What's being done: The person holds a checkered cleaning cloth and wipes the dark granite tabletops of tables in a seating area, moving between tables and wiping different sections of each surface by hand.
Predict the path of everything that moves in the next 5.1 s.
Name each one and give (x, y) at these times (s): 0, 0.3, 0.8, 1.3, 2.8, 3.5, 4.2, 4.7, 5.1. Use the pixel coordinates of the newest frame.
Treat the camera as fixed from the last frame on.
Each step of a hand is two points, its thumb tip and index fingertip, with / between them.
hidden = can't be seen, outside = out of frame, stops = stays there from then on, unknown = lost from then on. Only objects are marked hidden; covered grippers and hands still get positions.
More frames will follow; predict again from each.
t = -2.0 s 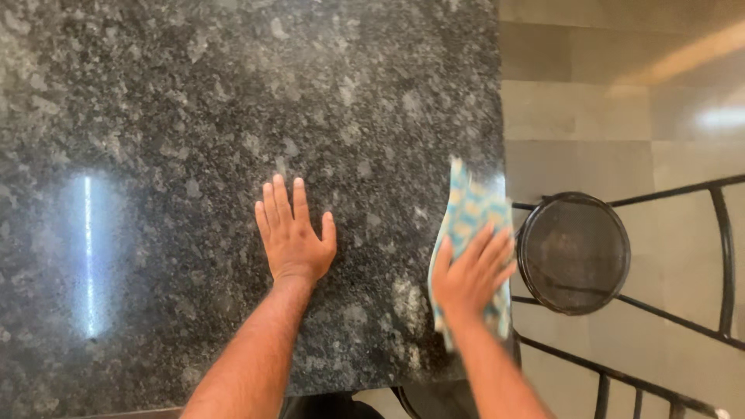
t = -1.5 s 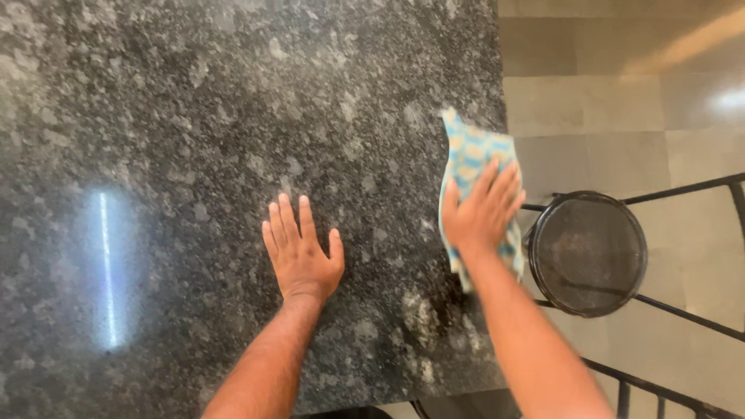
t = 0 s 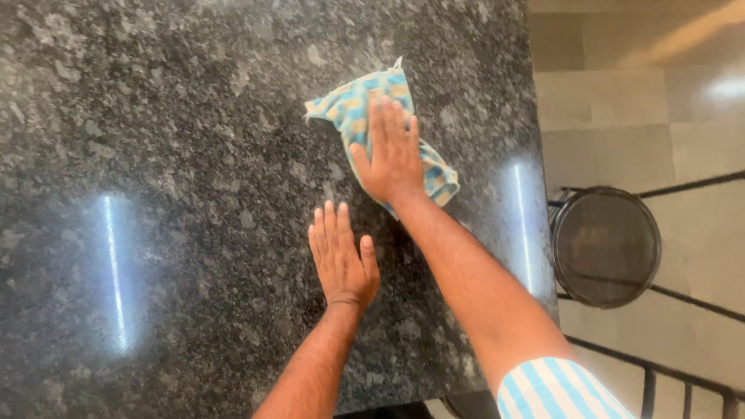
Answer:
blue and cream checkered cleaning cloth: (384, 134) (369, 227) (366, 260) (352, 151) (365, 288) (373, 98) (429, 120) (403, 289) (415, 200)
left hand: (366, 236)/(341, 205) (357, 245)/(349, 212) (399, 303)/(372, 273) (393, 175)/(370, 132) (404, 323)/(375, 274) (420, 129)/(387, 79) (468, 160)/(449, 110) (437, 330)/(423, 281) (449, 227)/(433, 176)
right hand: (355, 147)/(377, 102) (350, 249)/(357, 208) (489, 243)/(537, 223) stops

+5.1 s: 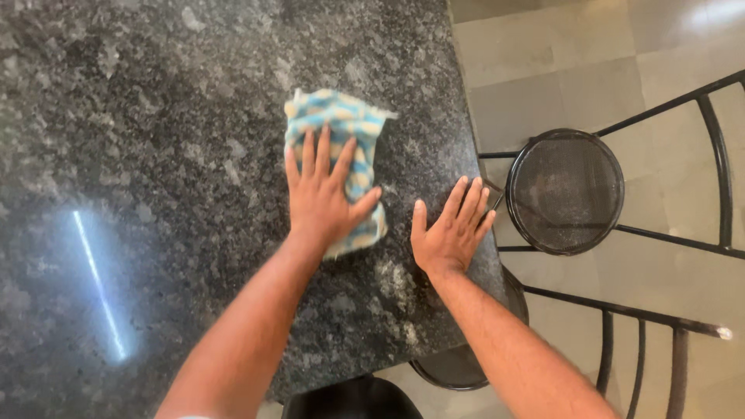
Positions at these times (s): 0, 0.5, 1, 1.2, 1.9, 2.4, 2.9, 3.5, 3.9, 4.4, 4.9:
blue and cream checkered cleaning cloth: (334, 166) (372, 164) (371, 226) (400, 249) (338, 145) (435, 231) (274, 227) (148, 331) (198, 347) outside outside
left hand: (375, 191)/(350, 138) (410, 208)/(391, 160) (254, 234)/(196, 208) (254, 235)/(192, 210) (249, 235)/(190, 209) (241, 231)/(193, 206) (215, 238)/(177, 214) (153, 417)/(132, 404) (204, 368)/(170, 395) (20, 398)/outside outside
right hand: (419, 204)/(468, 178) (425, 202)/(467, 177) (385, 262)/(385, 234) (426, 262)/(433, 249) (307, 133)/(319, 84) (418, 226)/(427, 183) (253, 235)/(240, 190) (143, 372)/(107, 311) (212, 381)/(168, 352) outside (103, 289)/(67, 234)

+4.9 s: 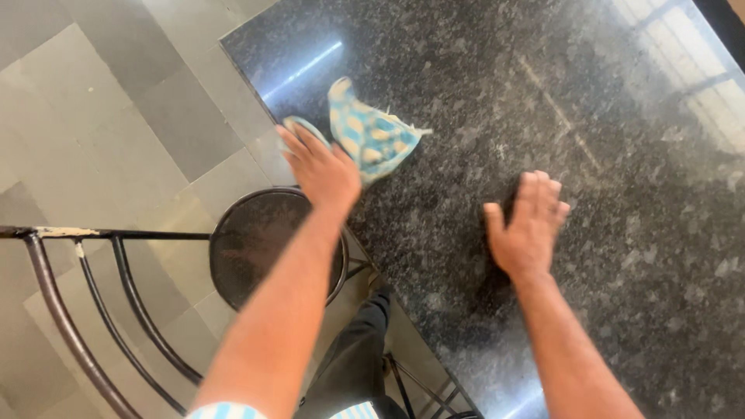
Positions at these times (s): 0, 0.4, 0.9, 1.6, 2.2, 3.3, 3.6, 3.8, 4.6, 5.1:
blue and cream checkered cleaning cloth: (357, 136) (361, 159) (300, 62) (352, 34) (396, 46) outside (512, 62) (533, 132) (645, 249) (569, 42)
left hand: (334, 143)/(289, 121) (329, 144)/(283, 129) (277, 28)/(236, 6) (338, 8)/outside (386, 5)/outside outside (516, 34)/outside (536, 117)/(526, 71) (434, 88)/(412, 40) (436, 89)/(414, 40)
right hand: (487, 204)/(530, 168) (501, 213)/(544, 185) (500, 221)/(544, 190) (498, 225)/(542, 195) (495, 227)/(540, 196) (493, 231)/(540, 200) (496, 223)/(543, 192) (501, 221)/(553, 193) (643, 263)/(680, 252) (541, 45)/(570, 39)

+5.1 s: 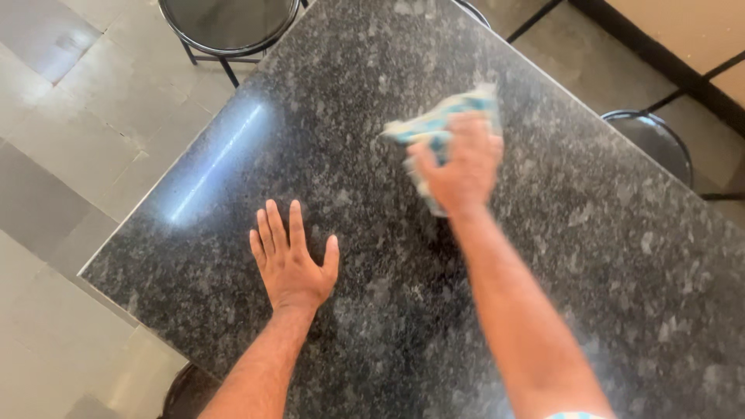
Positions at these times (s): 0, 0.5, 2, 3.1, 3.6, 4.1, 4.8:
blue and cream checkered cleaning cloth: (451, 142) (509, 102) (508, 81) outside outside outside (688, 256)
left hand: (331, 239)/(291, 201) (333, 242)/(291, 204) (332, 240)/(291, 203) (398, 277)/(382, 248) (581, 394)/(558, 339) stops
right hand: (424, 153)/(452, 135) (497, 103)/(515, 77) (513, 71)/(532, 54) outside outside (744, 308)/outside (678, 250)/(709, 234)

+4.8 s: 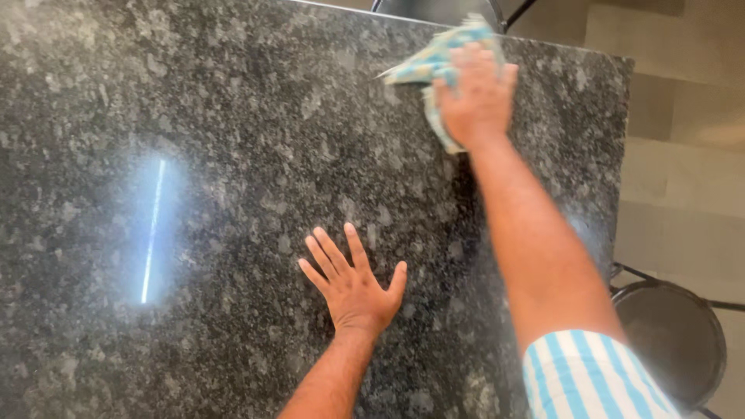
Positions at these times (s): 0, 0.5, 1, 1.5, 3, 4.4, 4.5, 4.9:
blue and cream checkered cleaning cloth: (454, 77) (551, 258) (579, 297) outside outside (451, 307) (432, 348) outside
right hand: (440, 77)/(458, 44) (522, 265)/(559, 243) (582, 292)/(618, 284) outside outside (417, 314)/(442, 280) (399, 366)/(417, 327) outside/(592, 410)

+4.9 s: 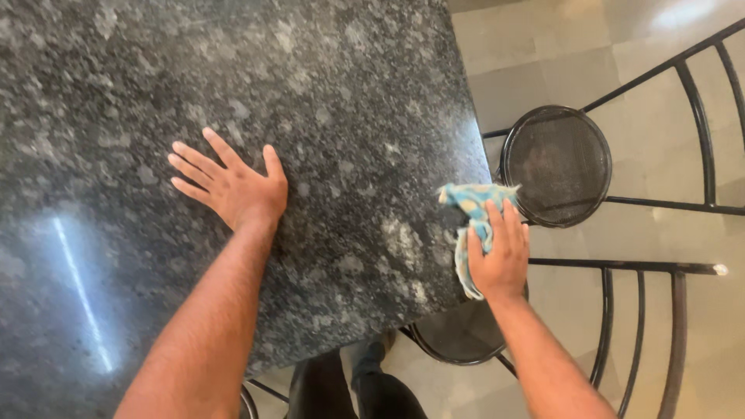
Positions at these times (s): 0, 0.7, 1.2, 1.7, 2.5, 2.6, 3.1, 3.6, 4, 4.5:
blue and cream checkered cleaning cloth: (481, 229) (329, 205) (322, 272) (367, 284) (42, 383) (46, 382) outside outside outside outside
left hand: (268, 149)/(200, 129) (265, 289)/(233, 253) (265, 291)/(234, 255) (261, 290)/(229, 259) outside/(115, 408) (108, 394)/(111, 402) (16, 418)/outside outside outside outside
right hand: (469, 232)/(489, 202) (306, 233)/(304, 188) (333, 313)/(307, 283) (375, 336)/(350, 302) outside (9, 388)/(2, 391) (100, 257)/(78, 225) (100, 257)/(71, 226) (102, 261)/(64, 229) (113, 259)/(76, 225)

